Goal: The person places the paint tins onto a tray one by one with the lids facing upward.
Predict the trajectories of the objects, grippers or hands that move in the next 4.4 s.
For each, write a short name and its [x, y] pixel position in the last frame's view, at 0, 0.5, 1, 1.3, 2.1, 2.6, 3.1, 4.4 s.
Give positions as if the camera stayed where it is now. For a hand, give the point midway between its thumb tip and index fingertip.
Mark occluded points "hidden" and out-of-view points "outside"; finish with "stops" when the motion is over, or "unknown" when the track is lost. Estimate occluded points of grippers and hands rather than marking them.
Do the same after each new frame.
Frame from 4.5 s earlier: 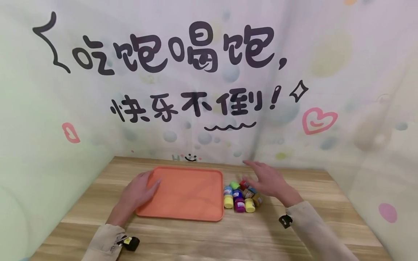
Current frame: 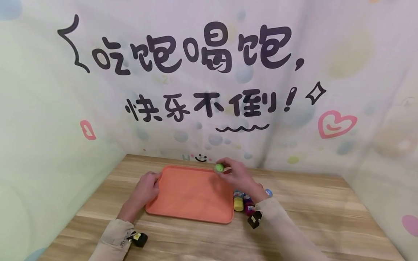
green paint tin: [219, 169] [208, 171] [200, 174] [197, 176] stops
right hand: [215, 169] [205, 171] [196, 174] [193, 175] [198, 169] [214, 164] [228, 174] [234, 192]

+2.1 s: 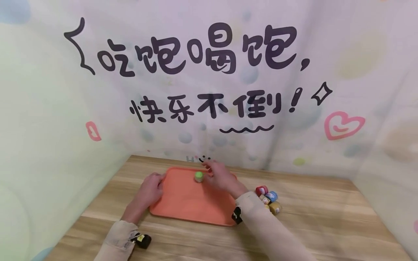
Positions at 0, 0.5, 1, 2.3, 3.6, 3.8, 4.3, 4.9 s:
light blue paint tin: [242, 195] [242, 195] [242, 195] [243, 195] [243, 189] [242, 186] [229, 179] [215, 178]
right hand: [202, 170] [218, 165] [232, 176] [239, 194] [238, 187] [237, 184] [224, 179] [211, 177]

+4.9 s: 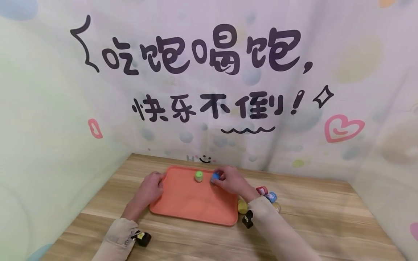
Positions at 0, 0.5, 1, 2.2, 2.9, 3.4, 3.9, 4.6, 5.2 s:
red paint tin: [262, 191] [262, 191] [262, 191] hidden [260, 191] [259, 189] [259, 189] [257, 182] [242, 176]
right hand: [212, 177] [207, 176] [210, 174] [247, 180] [262, 189] [260, 187] [260, 189] [257, 180] [241, 173]

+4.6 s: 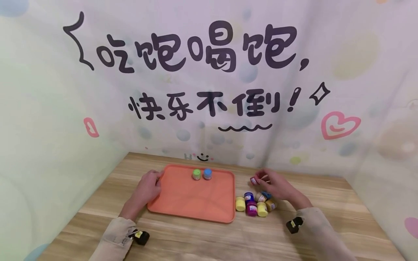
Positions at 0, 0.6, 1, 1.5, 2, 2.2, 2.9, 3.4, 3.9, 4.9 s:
red paint tin: [255, 180] [240, 173] [230, 171] [220, 173] stops
right hand: [254, 178] [239, 171] [226, 172] [216, 175] [216, 175] [217, 174] [232, 173] [248, 181] [257, 187] [265, 191]

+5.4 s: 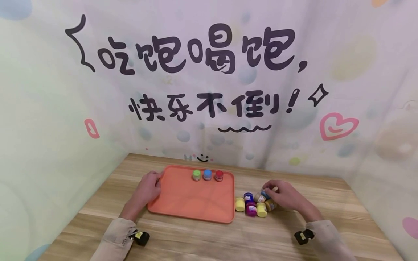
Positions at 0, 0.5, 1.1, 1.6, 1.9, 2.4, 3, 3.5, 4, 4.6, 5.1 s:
light blue paint tin: [266, 193] [264, 192] [260, 186] [250, 182] [244, 180] [235, 179] [229, 177] stops
right hand: [262, 191] [262, 188] [257, 183] [247, 181] [240, 179] [231, 178] [224, 177] [224, 175] [228, 174] [238, 183] [243, 193]

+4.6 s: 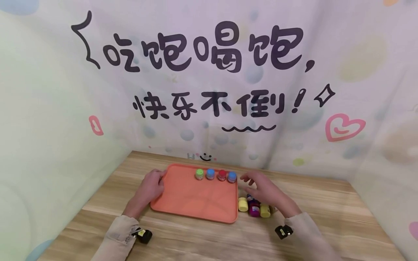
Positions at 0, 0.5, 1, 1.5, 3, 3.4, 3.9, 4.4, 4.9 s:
dark blue paint tin: [251, 198] [251, 198] [252, 195] [253, 195] [250, 187] [248, 183] [244, 181] [233, 181] [220, 180]
right hand: [242, 183] [246, 193] [245, 195] [245, 195] [245, 185] [243, 180] [239, 179] [228, 181] [214, 179]

